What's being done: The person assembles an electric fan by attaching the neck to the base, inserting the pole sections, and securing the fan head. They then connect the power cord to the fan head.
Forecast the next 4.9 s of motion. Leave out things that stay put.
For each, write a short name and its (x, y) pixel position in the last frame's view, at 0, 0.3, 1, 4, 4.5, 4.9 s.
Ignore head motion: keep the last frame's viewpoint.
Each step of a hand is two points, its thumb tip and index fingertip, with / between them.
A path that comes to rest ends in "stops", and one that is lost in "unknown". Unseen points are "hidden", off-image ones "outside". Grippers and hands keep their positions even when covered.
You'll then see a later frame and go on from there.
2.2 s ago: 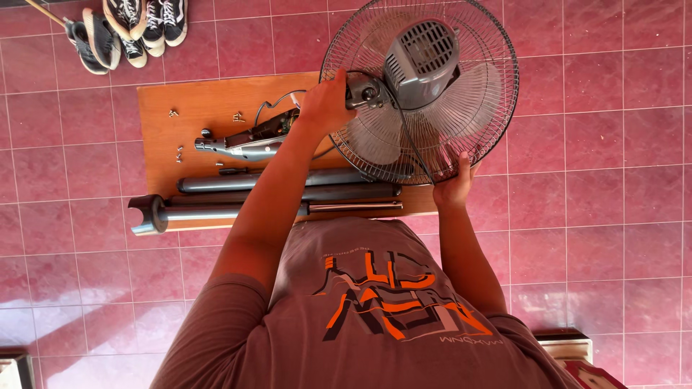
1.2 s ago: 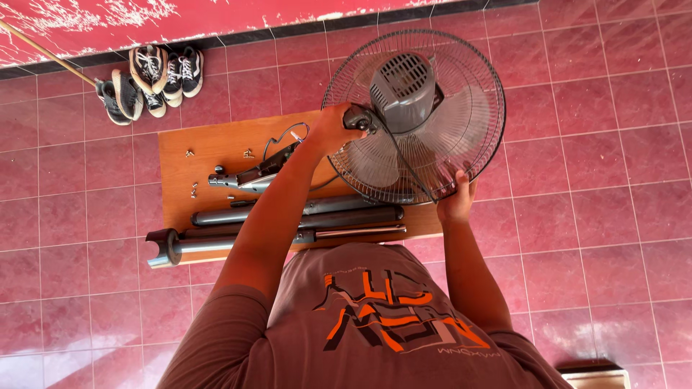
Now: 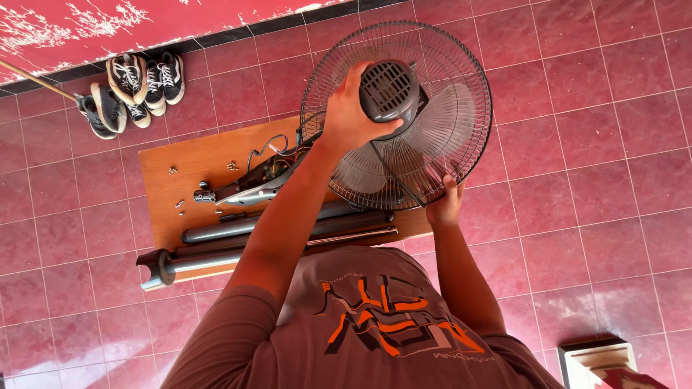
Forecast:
fan head with wire cage: (396, 113) (406, 111) (411, 146) hidden (287, 356) outside
left hand: (399, 120)/(369, 58) (381, 109)/(345, 44) (327, 142)/(281, 79) unknown
right hand: (447, 177)/(456, 154) (498, 188)/(470, 158) (433, 176)/(408, 159) (402, 288)/(398, 259) outside outside

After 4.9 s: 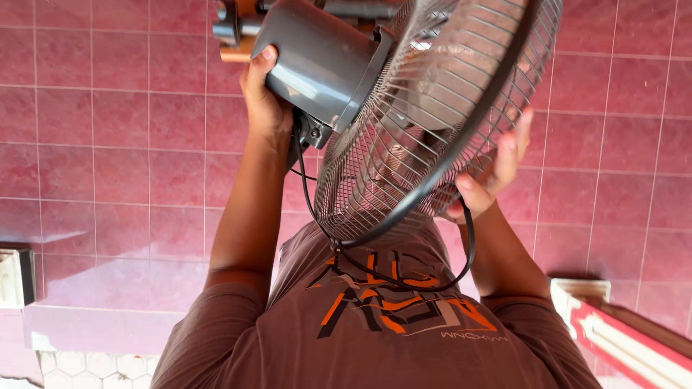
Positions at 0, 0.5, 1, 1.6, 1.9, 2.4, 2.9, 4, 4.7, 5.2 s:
fan head with wire cage: (416, 113) (384, 154) (415, 156) (429, 171) (436, 145) (445, 122) (420, 130) outside outside outside
left hand: (267, 51)/(279, 37) (299, 107)/(322, 95) (343, 129)/(375, 123) (361, 136)/(395, 132) (373, 117)/(403, 114) (379, 99)/(405, 101) (367, 112)/(394, 117) outside outside outside
right hand: (456, 217)/(463, 176) (382, 215)/(374, 160) (395, 188)/(390, 148) (404, 202)/(413, 165) (413, 188)/(446, 141) (540, 127)/(523, 117) (513, 162)/(490, 142) outside outside outside

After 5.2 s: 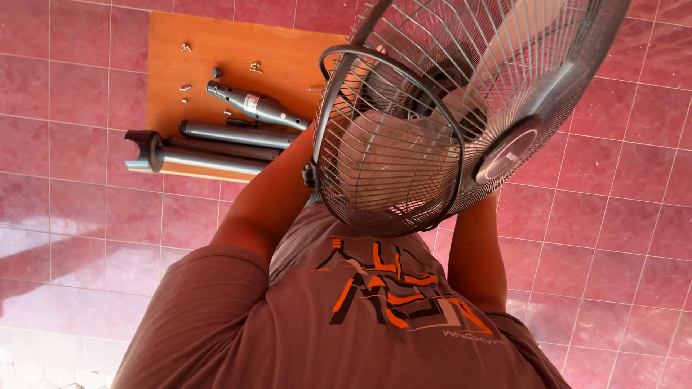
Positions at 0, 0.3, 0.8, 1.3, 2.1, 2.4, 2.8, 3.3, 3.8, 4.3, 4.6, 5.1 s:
fan head with wire cage: (454, 108) (452, 105) (474, 101) (473, 98) (500, 104) (505, 109) (478, 119) (481, 115) (465, 114) (445, 108) (458, 102) (470, 93)
left hand: (375, 66)/(394, 73) (378, 62)/(395, 71) (395, 49)/(401, 66) (398, 41)/(400, 54) (421, 10)/(403, 6) (433, 10)/(406, 6) (439, 18)/outside (457, 24)/outside (470, 41)/outside (478, 61)/(416, 15) (481, 67)/(425, 10) (506, 70)/(438, 53)
right hand: (510, 137)/(487, 113) (546, 154)/(526, 117) (539, 149)/(514, 127) (523, 153)/(495, 122) (505, 114)/(470, 96) (497, 116)/(465, 96) (482, 109)/(450, 91) (494, 119)/(462, 97) (514, 127)/(482, 101) (498, 120)/(463, 99) (507, 118)/(470, 98) (531, 76)/(483, 76)

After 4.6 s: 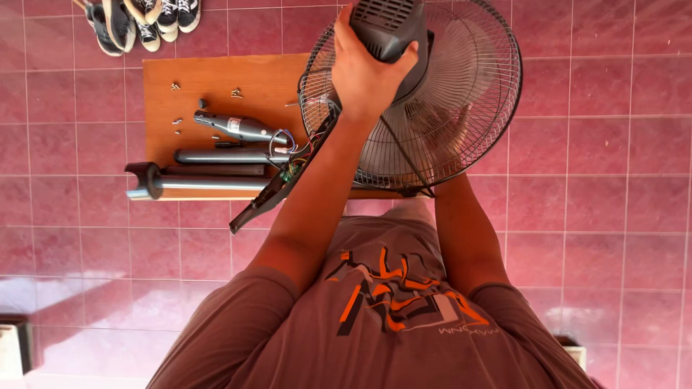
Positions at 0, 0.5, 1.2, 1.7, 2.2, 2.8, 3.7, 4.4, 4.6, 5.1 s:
fan head with wire cage: (411, 89) (421, 80) (395, 91) (394, 81) (396, 81) (390, 81) (384, 85) stops
left hand: (412, 47)/(348, 5) (440, 48)/(369, 41) (426, 49)/(364, 48) (425, 49)/(362, 39) (424, 45)/(361, 37) (422, 48)/(349, 42) (353, 170)/(323, 164) (287, 137)/(280, 129) (288, 123)/(287, 112) (302, 123)/(300, 113)
right hand: (469, 99)/(433, 88) (486, 57)/(443, 66) (453, 58)/(416, 76) (459, 63)/(421, 75) (496, 58)/(455, 61) (486, 82)/(458, 76) (438, 160)/(436, 136) (332, 166)/(331, 153) (322, 147)/(321, 131) (272, 142)/(273, 126)

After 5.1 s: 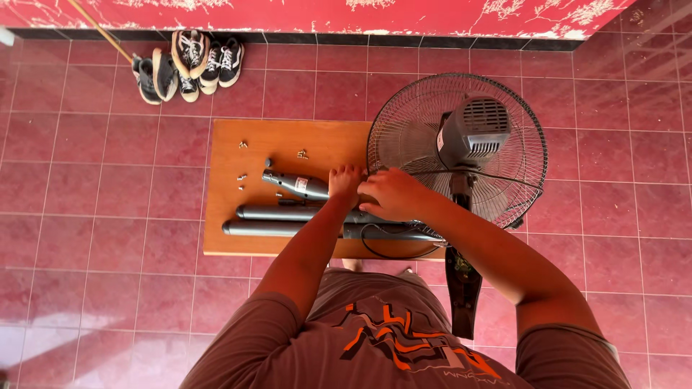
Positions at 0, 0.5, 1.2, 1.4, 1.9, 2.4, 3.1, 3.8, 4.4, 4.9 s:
small screwdriver: (358, 166) (355, 157) (392, 290) (408, 343) (504, 378) (508, 269) (484, 235) (491, 240) stops
left hand: (358, 183)/(357, 174) (347, 177)/(344, 176) (400, 283)/(401, 275) (450, 345)/(449, 327) (509, 372)/(514, 357) (503, 264)/(504, 263) (480, 238)/(476, 239) (483, 247)/(481, 243) (486, 246)/(483, 244) (481, 245)/(477, 244)
right hand: (363, 211)/(363, 195) (365, 210)/(365, 192) (423, 286)/(414, 271) (483, 345)/(476, 330) (558, 369)/(558, 359) (512, 280)/(508, 273) (499, 228)/(497, 218) (495, 215)/(490, 225) stops

